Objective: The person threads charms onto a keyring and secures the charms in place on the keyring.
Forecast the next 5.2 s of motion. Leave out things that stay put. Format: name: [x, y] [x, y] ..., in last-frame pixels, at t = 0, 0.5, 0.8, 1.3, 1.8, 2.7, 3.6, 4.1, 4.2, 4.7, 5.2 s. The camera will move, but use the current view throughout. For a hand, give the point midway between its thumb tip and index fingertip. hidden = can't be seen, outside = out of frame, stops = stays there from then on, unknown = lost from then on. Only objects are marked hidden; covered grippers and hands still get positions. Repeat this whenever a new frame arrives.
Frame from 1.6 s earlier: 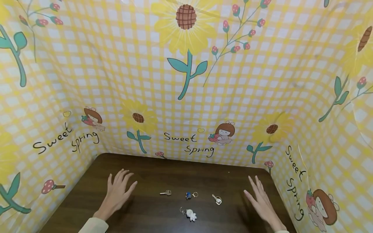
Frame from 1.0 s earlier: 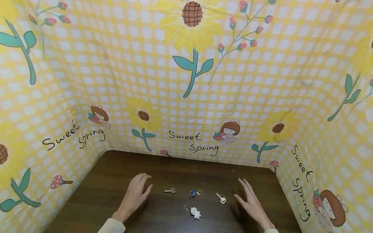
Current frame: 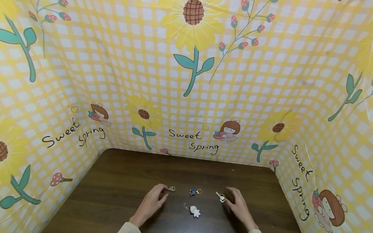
silver key on a keyring: [221, 197] [221, 197] [221, 197] [220, 197] [220, 197] [212, 196] stops
left hand: [163, 191] [175, 198] [180, 204] [184, 208] [185, 208] [194, 212] [193, 210] [193, 210] [193, 209] [193, 207] [192, 206]
right hand: [219, 192] [214, 195] [214, 195] [214, 196] [214, 197] [209, 193] [204, 194] stops

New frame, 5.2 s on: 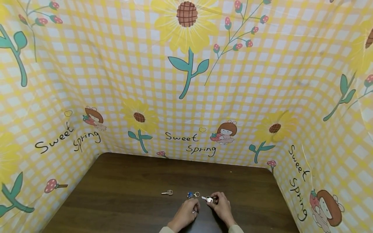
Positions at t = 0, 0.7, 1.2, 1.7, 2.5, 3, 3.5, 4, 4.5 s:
white figure charm with clasp: [194, 212] [193, 215] [192, 220] stops
silver key on a keyring: [209, 199] [209, 199] [206, 200] [205, 200] [204, 199] [204, 199] [206, 199] [208, 195] [209, 188]
left hand: [190, 210] [189, 215] [188, 212] [182, 211] [182, 211] [179, 210] [177, 211] [174, 209] [173, 211]
right hand: [202, 199] [202, 198] [204, 199] [201, 198] [200, 199] [201, 200] [204, 198] [204, 190] [203, 183]

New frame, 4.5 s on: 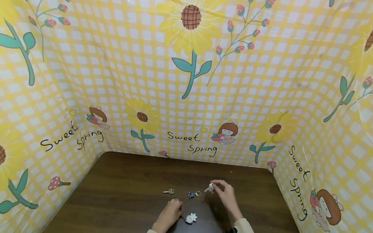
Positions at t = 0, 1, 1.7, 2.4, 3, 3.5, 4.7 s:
white figure charm with clasp: [191, 218] [190, 212] [186, 191] [193, 187] [197, 186] [198, 185] [194, 184]
silver key on a keyring: [210, 187] [211, 177] [209, 173] [206, 175] [206, 176] [208, 176] [202, 174]
left hand: [174, 209] [183, 203] [186, 180] [186, 175] [189, 174] [192, 172] [192, 168]
right hand: [205, 183] [205, 173] [203, 171] [200, 173] [200, 169] stops

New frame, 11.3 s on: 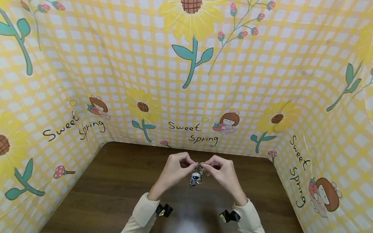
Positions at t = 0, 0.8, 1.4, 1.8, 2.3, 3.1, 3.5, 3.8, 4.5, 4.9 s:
white figure charm with clasp: [196, 177] [196, 179] [195, 178] [196, 178] [209, 180] [222, 191] [225, 193] [229, 195] stops
silver key on a keyring: [201, 168] [203, 168] [202, 171] [203, 169] [214, 170] [227, 180] [233, 186] [238, 190] [241, 199] [242, 200]
left hand: [190, 165] [193, 166] [190, 164] [192, 168] [184, 167] [168, 170] [164, 172] [161, 174] [155, 179] [156, 180]
right hand: [196, 165] [197, 164] [196, 165] [199, 163] [209, 165] [221, 174] [227, 180] [232, 184] [239, 193] [242, 195]

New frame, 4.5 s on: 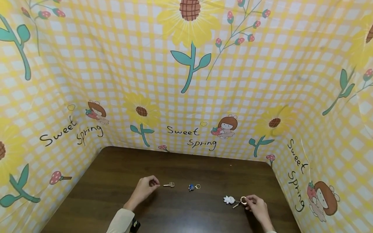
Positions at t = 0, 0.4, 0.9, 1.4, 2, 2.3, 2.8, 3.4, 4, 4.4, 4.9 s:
blue charm with gold ring: [192, 188] [192, 188] [192, 188] [192, 188] [193, 187] [192, 188] [192, 187] [192, 188] [195, 189] [197, 184] [203, 179]
left hand: [153, 184] [154, 184] [161, 180] [169, 183] [167, 184] [167, 185] [168, 186] [166, 182] stops
right hand: [238, 198] [241, 199] [222, 182] [193, 183] [189, 187] [190, 188] [190, 190] [191, 190] [192, 184] [194, 179] [197, 173]

